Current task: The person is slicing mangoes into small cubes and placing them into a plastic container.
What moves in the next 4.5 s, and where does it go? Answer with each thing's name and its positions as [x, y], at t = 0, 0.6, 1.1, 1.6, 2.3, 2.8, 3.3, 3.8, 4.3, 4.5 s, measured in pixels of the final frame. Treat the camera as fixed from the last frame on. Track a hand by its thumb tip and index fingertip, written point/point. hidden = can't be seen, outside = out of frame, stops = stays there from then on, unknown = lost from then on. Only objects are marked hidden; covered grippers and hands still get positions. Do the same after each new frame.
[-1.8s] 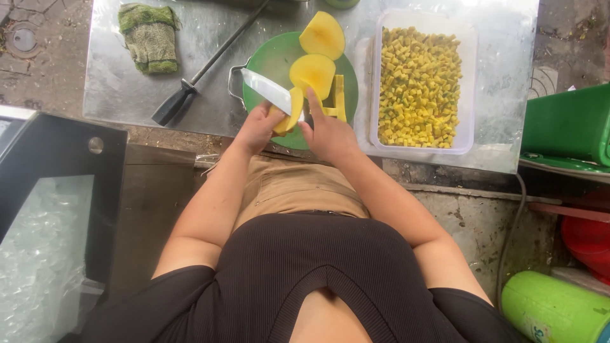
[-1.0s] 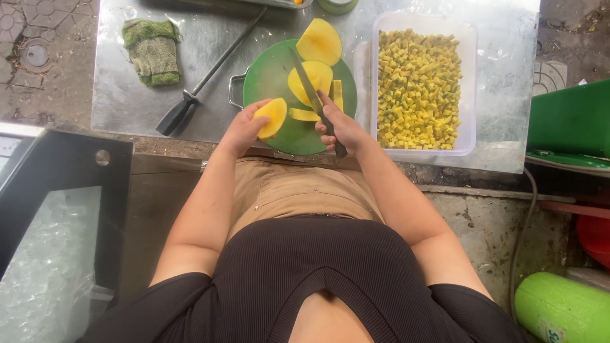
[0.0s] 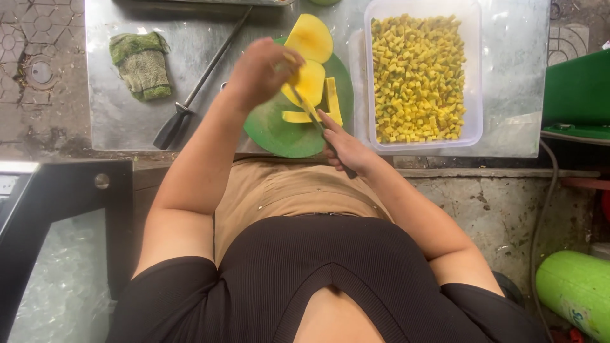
black-handled kitchen knife: [319, 127] [375, 148] [370, 148] [368, 141] [371, 140] [375, 139] [375, 141] [365, 142] [370, 142] [347, 132]
curved mango strip: [298, 92] [302, 93] [271, 61] [268, 67] [268, 67] [268, 67] [268, 67] [267, 77] [265, 86] [276, 105]
long mango strip: [300, 117] [300, 117] [300, 117] [310, 126] [257, 77] [255, 68] [259, 48] stops
left hand: [298, 71]/[298, 67] [303, 108]/[303, 91] [272, 70]/[258, 48] [296, 128]/[295, 113] [251, 92]/[245, 82] [243, 81]/[241, 85] [250, 57]/[247, 53] [271, 66]/[279, 53] [261, 100]/[260, 89] [279, 105]/[266, 93]
right hand: [327, 133]/[319, 113] [382, 156]/[374, 137] [376, 156]/[367, 138] [369, 157]/[368, 141] [372, 156]/[372, 141] [375, 157]/[374, 141] [376, 156]/[374, 141] [368, 162]/[368, 143] [372, 162]/[371, 142] [351, 154]/[351, 135]

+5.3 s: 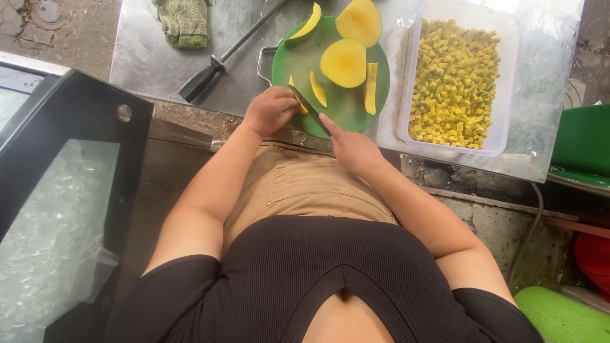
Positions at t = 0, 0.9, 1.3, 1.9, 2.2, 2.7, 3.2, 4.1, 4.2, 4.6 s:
black-handled kitchen knife: [324, 126] [343, 121] [350, 131] [342, 121] [339, 119] [337, 119] [334, 123] [334, 123] [337, 124] [354, 127]
curved mango strip: [298, 98] [306, 103] [315, 95] [317, 96] [314, 97] [311, 99] hidden hidden hidden hidden
left hand: [295, 110]/[296, 104] [301, 108]/[303, 92] [313, 107]/[310, 100] [306, 106]/[307, 100] [305, 106]/[305, 102] [297, 108]/[300, 103] [300, 102]/[302, 100] [300, 107]/[296, 99] [304, 109]/[300, 98] [305, 97]/[301, 88]
right hand: [334, 140]/[325, 111] [352, 139]/[347, 110] [357, 148]/[353, 117] [354, 145]/[346, 113] [351, 141]/[342, 111] [349, 144]/[340, 113] [348, 144]/[336, 115] [343, 134]/[334, 107] [343, 135]/[335, 107] [360, 147]/[354, 118]

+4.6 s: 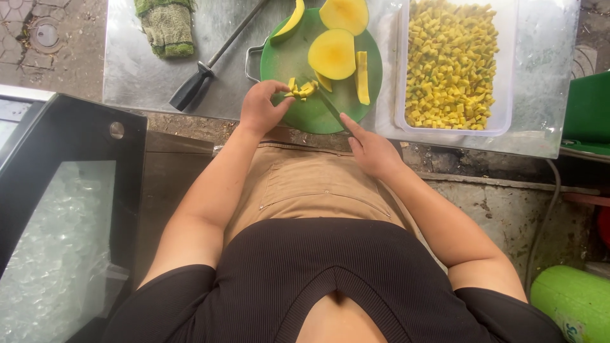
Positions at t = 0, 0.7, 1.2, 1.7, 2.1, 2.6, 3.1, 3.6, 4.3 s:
black-handled kitchen knife: [343, 124] [370, 135] [361, 135] [362, 143] [341, 127] [327, 125] [393, 105] [492, 108] [363, 138]
long thin mango strip: [362, 78] [366, 72] [373, 78] [376, 86] stops
round mango half: [332, 54] [341, 50] [350, 53] [348, 64] stops
short mango strip: [323, 82] [323, 82] [326, 77] [318, 64] [313, 54] stops
small bunch of mango cubes: [302, 90] [302, 90] [302, 90] [302, 90] [299, 87] [300, 82] [405, 40] hidden hidden
left hand: [292, 99]/[286, 91] [304, 76]/[311, 62] [309, 73]/[319, 71] [308, 65]/[314, 61] [291, 106]/[285, 73] [297, 96]/[297, 77] [306, 71]/[301, 57] [318, 91]/[306, 53] [322, 94]/[309, 64]
right hand: [351, 143]/[343, 114] [376, 154]/[375, 126] [367, 156]/[364, 127] [368, 152]/[364, 128] [346, 133]/[342, 110] [332, 129]/[327, 107] [403, 116]/[398, 90] [480, 126]/[498, 97] [372, 149]/[367, 126]

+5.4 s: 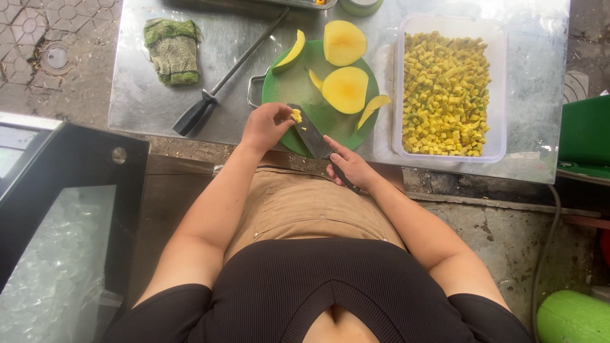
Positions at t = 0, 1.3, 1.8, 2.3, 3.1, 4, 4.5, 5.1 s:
black-handled kitchen knife: [323, 150] [455, 178] [403, 152] [364, 158] [327, 136] [203, 214] [340, 138] [338, 127]
short mango strip: [315, 80] [321, 91] [318, 106] [315, 123] [318, 128] [193, 225] [296, 117] [314, 119]
left hand: [290, 122]/[289, 112] [316, 103]/[322, 75] [317, 95]/[325, 87] [308, 137]/[314, 132] [310, 131]/[312, 129] [189, 232]/[186, 227] [296, 128]/[290, 115] [311, 130]/[307, 118]
right hand: [332, 156]/[325, 137] [454, 205]/[458, 183] [402, 178]/[406, 157] [372, 174]/[368, 146] [337, 154]/[328, 124] [223, 217]/[194, 210] [349, 158]/[341, 128] [351, 152]/[341, 123]

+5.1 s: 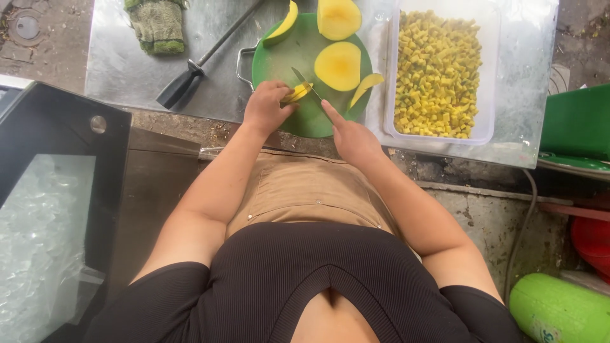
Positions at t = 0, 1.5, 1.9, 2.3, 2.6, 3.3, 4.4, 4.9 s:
black-handled kitchen knife: [323, 104] [315, 116] [339, 114] [339, 127] [313, 130] [370, 107] [467, 161] [436, 161]
small bunch of mango cubes: hidden [301, 90] [301, 90] [301, 90] [290, 90] [367, 55] hidden hidden
left hand: [295, 106]/[291, 93] [287, 101]/[286, 99] [288, 99]/[285, 97] [284, 100]/[279, 76] [283, 96]/[284, 75] [284, 107]/[287, 98] [383, 88]/[389, 75] [354, 90]/[362, 85]
right hand: [336, 131]/[326, 99] [329, 137]/[317, 108] [350, 143]/[336, 109] [343, 136]/[342, 112] [317, 132]/[314, 111] [375, 122]/[378, 95] [446, 186]/[460, 166] [421, 183]/[431, 164]

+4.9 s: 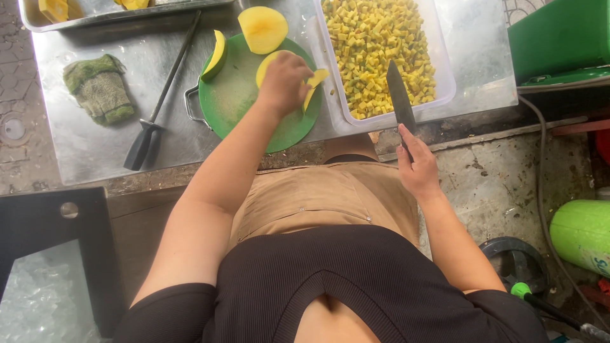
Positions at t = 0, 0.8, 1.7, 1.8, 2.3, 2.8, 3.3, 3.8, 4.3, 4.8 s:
black-handled kitchen knife: [405, 122] [407, 125] [421, 123] [422, 124] [339, 134] [260, 100] [259, 93] [266, 115] [263, 117] [259, 113]
long mango strip: [216, 53] [216, 53] [216, 53] [216, 53] [225, 75] [225, 80] [223, 106] stops
left hand: [305, 84]/[310, 76] [326, 93]/[323, 88] [359, 66]/[357, 49] [342, 48]/[337, 24] [227, 95]/[217, 86] [226, 101]/[221, 92] [220, 120]/[229, 109] [244, 119]/[233, 111] stops
right hand: [399, 148]/[401, 127] [399, 151]/[404, 130] [407, 153]/[418, 132] [408, 155]/[420, 134] [347, 150]/[344, 128] [279, 117]/[259, 93] [278, 112]/[258, 84] [286, 132]/[265, 105] [287, 135]/[264, 110] [280, 130]/[258, 108]

